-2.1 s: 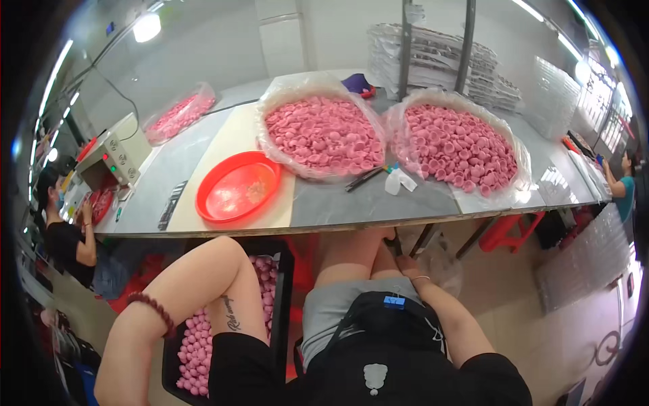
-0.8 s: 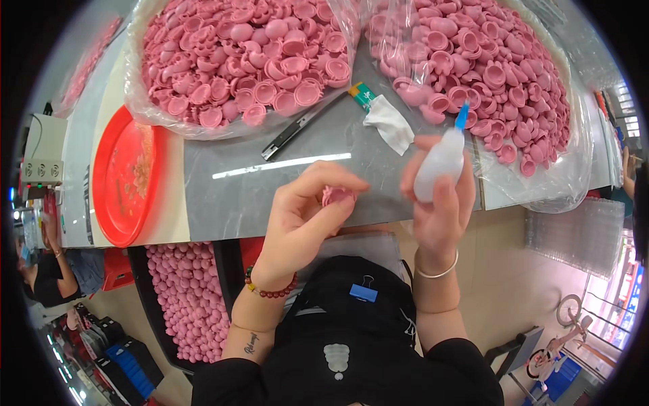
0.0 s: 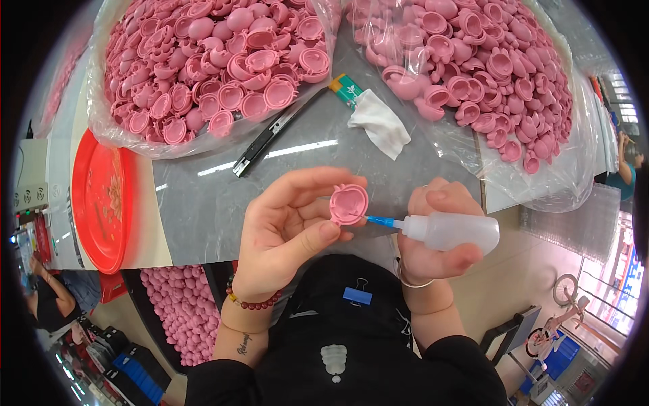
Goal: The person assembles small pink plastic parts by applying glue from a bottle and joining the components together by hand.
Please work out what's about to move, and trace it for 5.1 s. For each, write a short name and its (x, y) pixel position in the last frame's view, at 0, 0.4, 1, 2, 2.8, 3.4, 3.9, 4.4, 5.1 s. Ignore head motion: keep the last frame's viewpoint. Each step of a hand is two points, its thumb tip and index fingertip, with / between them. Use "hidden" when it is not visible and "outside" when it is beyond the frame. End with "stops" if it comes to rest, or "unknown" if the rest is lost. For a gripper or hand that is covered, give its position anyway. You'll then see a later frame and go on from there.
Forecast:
white glue bottle with blue nozzle: (446, 231) (437, 229) (439, 227) (450, 233) (352, 157) stops
pink plastic half shell with rim: (349, 204) (352, 206) (353, 210) (340, 202) (262, 188) (327, 221) (339, 216) (352, 226) (336, 233)
pink plastic domed half shell: hidden hidden hidden hidden hidden (416, 187) (420, 206) (369, 227) (342, 236)
left hand: (336, 222)/(339, 171) (343, 227)/(343, 173) (343, 232)/(348, 180) (333, 225)/(325, 172) (228, 218)/(237, 151) (311, 247)/(318, 176) (327, 242)/(330, 181) (348, 246)/(352, 200) (357, 265)/(346, 218)
right hand: (470, 275)/(424, 194) (461, 266)/(412, 195) (459, 261)/(414, 190) (455, 254)/(422, 202) (503, 178)/(552, 162) (421, 187)/(417, 181) (415, 219)/(423, 186) (368, 247)/(378, 203) (434, 255)/(452, 218)

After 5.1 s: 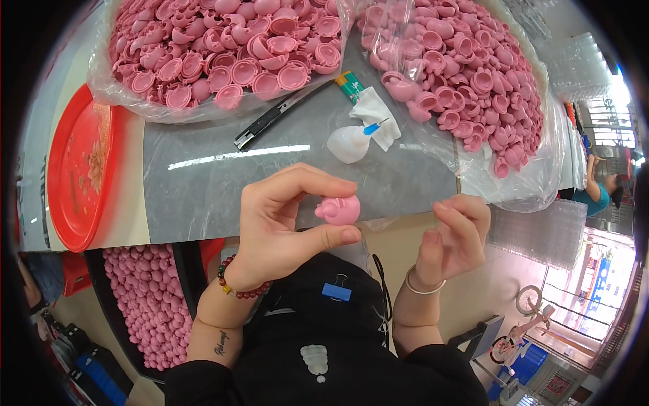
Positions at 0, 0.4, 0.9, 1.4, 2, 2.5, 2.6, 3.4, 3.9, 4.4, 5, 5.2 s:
white glue bottle with blue nozzle: (351, 143) (351, 143) (430, 159) (397, 149) (399, 191) (380, 184) (375, 186) (401, 153) (397, 159) (400, 160) (374, 204) (373, 200)
crumpled white tissue: (377, 116) (377, 116) (377, 116) (372, 105) (325, 195) (336, 184) (338, 184) (342, 124) stops
pink plastic half shell with rim: (336, 208) (283, 180) (290, 190) (282, 207) (295, 199) (318, 205) (322, 203) (283, 190) (81, 176) (88, 203) stops
pink plastic domed half shell: (342, 211) (288, 182) (290, 190) (282, 207) (296, 199) (320, 206) (323, 204) (283, 190) (81, 176) (88, 203) stops
pink plastic half shell with rim: hidden hidden hidden hidden hidden hidden hidden hidden hidden (185, 94) (319, 191) (323, 189)
left hand: (354, 241)/(348, 194) (257, 205)/(295, 137) (266, 223)/(299, 157) (295, 254)/(284, 182) (309, 234)/(299, 175) (332, 227)/(325, 192) (333, 220)/(329, 192) (285, 233)/(272, 160) (83, 170)/(75, 164) (187, 95)/(173, 91) (328, 213)/(326, 172) (321, 209)/(324, 173)
right hand: (424, 232)/(438, 201) (361, 164)/(379, 124) (416, 162)/(418, 137) (386, 150)/(392, 131) (411, 206)/(367, 180) (386, 201)/(357, 184) (372, 196)/(354, 184) (396, 156)/(382, 138) (392, 162)/(382, 143) (393, 160)/(385, 144) (371, 215)/(354, 183) (371, 219)/(346, 182)

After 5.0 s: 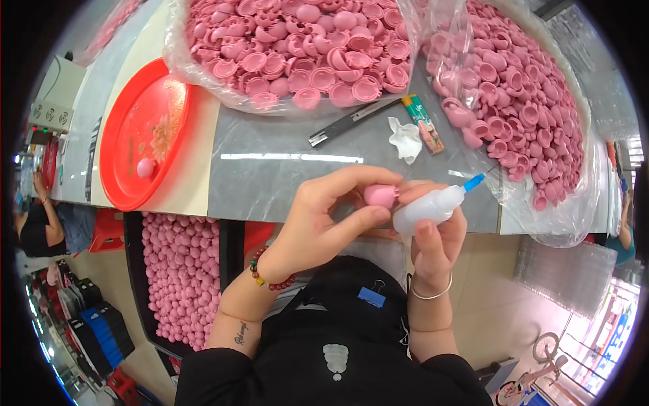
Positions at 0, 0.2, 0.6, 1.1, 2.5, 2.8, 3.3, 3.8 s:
white glue bottle with blue nozzle: (429, 210) (429, 207) (453, 194) (457, 233) (464, 229) (464, 245) (384, 151) (377, 150)
pink plastic half shell with rim: (380, 196) (385, 194) (378, 187) (378, 186) (380, 193) (375, 190) (358, 234) (370, 210)
left hand: (385, 216)/(388, 180) (379, 212)/(386, 181) (374, 206)/(373, 157) (370, 205)/(373, 153) (368, 212)/(375, 162) (366, 213)/(369, 160) (334, 262)/(358, 198) (350, 231)/(370, 181)
right hand: (424, 221)/(412, 193) (425, 223)/(406, 190) (462, 205)/(443, 165) (454, 269)/(442, 198) (474, 261)/(454, 192) (468, 286)/(452, 210) (381, 171)/(396, 131) (512, 174)/(517, 159)

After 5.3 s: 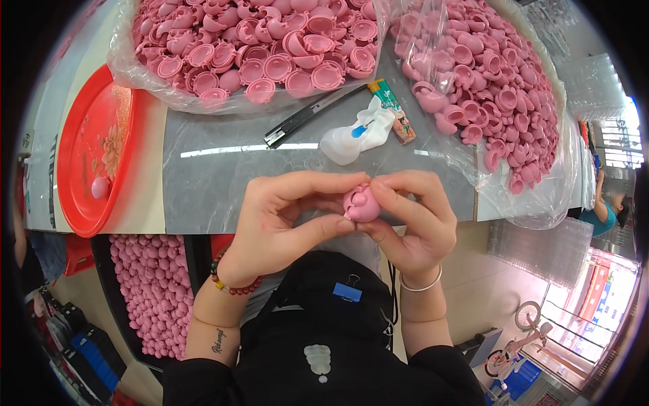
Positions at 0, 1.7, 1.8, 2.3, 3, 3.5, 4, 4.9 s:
white glue bottle with blue nozzle: (342, 144) (435, 154) (416, 148) (420, 181) (445, 161) (429, 161) (428, 158) (418, 223)
crumpled white tissue: (376, 124) (376, 124) (376, 124) (360, 193) (372, 133) (349, 120) stops
pink plastic half shell with rim: (354, 200) (309, 208) (319, 208) (330, 202) (354, 204) (170, 180) (92, 169) (92, 169)
pink plastic domed half shell: (364, 205) (309, 210) (319, 209) (330, 203) (354, 205) (170, 180) (92, 169) (92, 169)
pink plastic half shell with rim: (260, 91) (260, 91) (260, 91) (260, 91) (260, 91) (260, 91) (260, 91) (358, 205)
left hand: (348, 223)/(357, 177) (333, 255)/(311, 184) (343, 247)/(319, 190) (344, 226)/(336, 184) (356, 219)/(354, 186) (186, 190)/(175, 168) (238, 120)/(231, 92) (355, 231)/(352, 212)
right hand: (358, 223)/(376, 187) (425, 163)/(416, 135) (416, 151)/(410, 127) (452, 183)/(404, 163) (469, 162)/(421, 140) (440, 161)/(418, 141) (437, 156)/(411, 137) (426, 247)/(387, 195)

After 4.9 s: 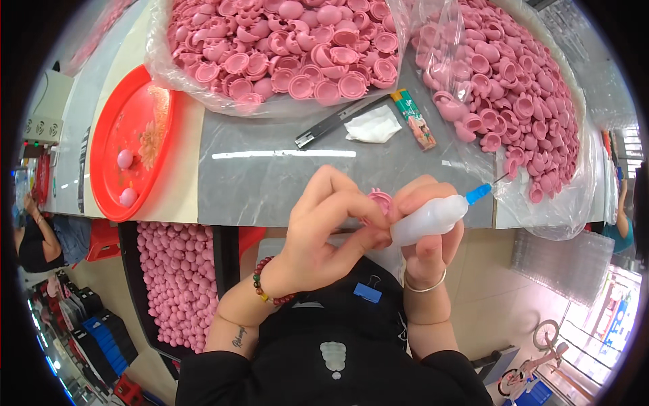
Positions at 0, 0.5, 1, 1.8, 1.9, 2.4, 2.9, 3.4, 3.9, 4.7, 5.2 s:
white glue bottle with blue nozzle: (430, 219) (469, 198) (458, 242) (472, 233) (469, 231) (497, 217) (421, 146) stops
pink plastic domed half shell: hidden hidden hidden hidden hidden hidden hidden (431, 177) (427, 194) (393, 210) (381, 217)
left hand: (375, 230)/(372, 211) (381, 225)/(383, 177) (381, 227)/(379, 173) (381, 229)/(382, 180) (380, 230)/(381, 180) (376, 227)/(377, 177) (379, 228)/(369, 173) (374, 226)/(374, 169) (382, 224)/(383, 171) (387, 234)/(394, 185) (382, 245)/(385, 200)
right hand: (436, 242)/(405, 195) (476, 212)/(458, 173) (465, 294)/(444, 212) (485, 263)/(461, 193) (484, 254)/(459, 191) (509, 240)/(497, 190) (487, 165)/(517, 148) (436, 193)/(443, 166) (423, 210)/(438, 179) (390, 222)/(409, 196) (420, 184)/(463, 145)

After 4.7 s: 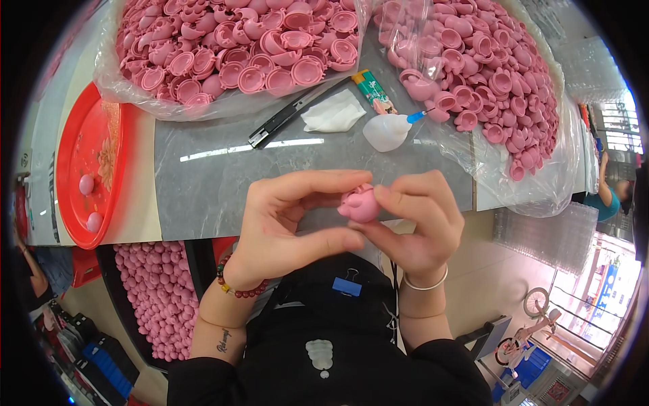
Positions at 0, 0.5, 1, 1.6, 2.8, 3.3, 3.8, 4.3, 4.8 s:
white glue bottle with blue nozzle: (388, 132) (388, 132) (455, 156) (347, 129) (402, 155) (397, 156) (398, 160) (400, 164) (448, 188)
pink plastic half shell with rim: (355, 201) (344, 213) (264, 223) (258, 179) (99, 181) (95, 189) stops
pink plastic domed half shell: (362, 205) (349, 215) (264, 224) (259, 179) (99, 181) (95, 189) stops
pink plastic half shell with rim: hidden hidden hidden hidden hidden hidden (252, 100) (255, 102) (321, 206)
left hand: (358, 233)/(360, 178) (353, 245)/(352, 196) (199, 240)/(270, 200) (274, 194)/(252, 150) (103, 177)/(91, 166) (257, 106)/(253, 83) (257, 103)/(245, 105) (261, 103)/(249, 92) (317, 209)/(323, 169)
right hand: (361, 218)/(379, 189) (391, 173)/(437, 127) (450, 163)/(443, 137) (365, 129)/(356, 113) (414, 151)/(386, 133) (404, 162)/(382, 147) (407, 165)/(382, 145) (409, 166)/(382, 147) (464, 196)/(442, 141)

